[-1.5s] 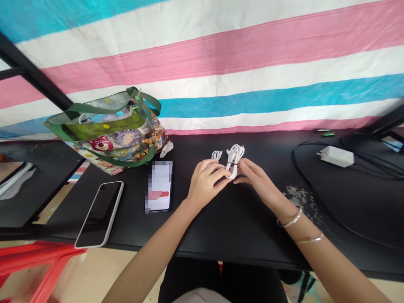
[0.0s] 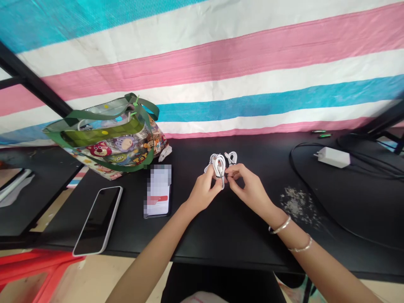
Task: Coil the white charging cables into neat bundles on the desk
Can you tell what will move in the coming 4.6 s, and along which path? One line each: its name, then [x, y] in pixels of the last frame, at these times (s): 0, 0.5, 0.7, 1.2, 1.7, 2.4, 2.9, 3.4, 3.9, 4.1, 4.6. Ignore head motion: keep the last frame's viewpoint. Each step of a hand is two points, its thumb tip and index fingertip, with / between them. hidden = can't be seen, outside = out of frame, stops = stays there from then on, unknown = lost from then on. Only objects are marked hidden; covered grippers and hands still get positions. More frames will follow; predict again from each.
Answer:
coiled white charging cable: [219, 168] [221, 169] [224, 169] [223, 169] [222, 168] [222, 170] [222, 170] [224, 172] [228, 175] [228, 175] [226, 172]
black twist tie: [221, 176] [222, 176] [225, 177] [224, 176] [225, 175] [222, 175] [221, 175] [224, 175] [246, 167] [250, 160] [247, 167]
left hand: [221, 179]/[223, 176] [222, 178]/[221, 178] [222, 179]/[224, 178] [223, 179]/[226, 174] [222, 177]/[224, 175] [217, 174]/[221, 174] [216, 177]/[218, 170] [219, 178]/[221, 171] [220, 180]/[221, 170] [219, 179]/[220, 171] [217, 177]/[218, 170]
right hand: [229, 177]/[225, 175] [230, 175]/[226, 172] [228, 176]/[224, 178] [226, 175]/[227, 177] [226, 175]/[229, 174] [221, 183]/[223, 185] [222, 180]/[225, 183] [233, 173]/[232, 178] [253, 166]/[251, 173] [261, 160]/[257, 166] [254, 167]/[249, 169]

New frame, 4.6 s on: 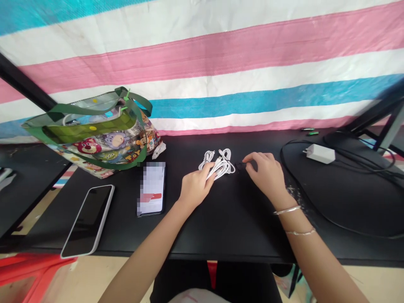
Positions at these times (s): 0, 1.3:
right hand: [248, 164]/[242, 166] [221, 170]/[218, 173]

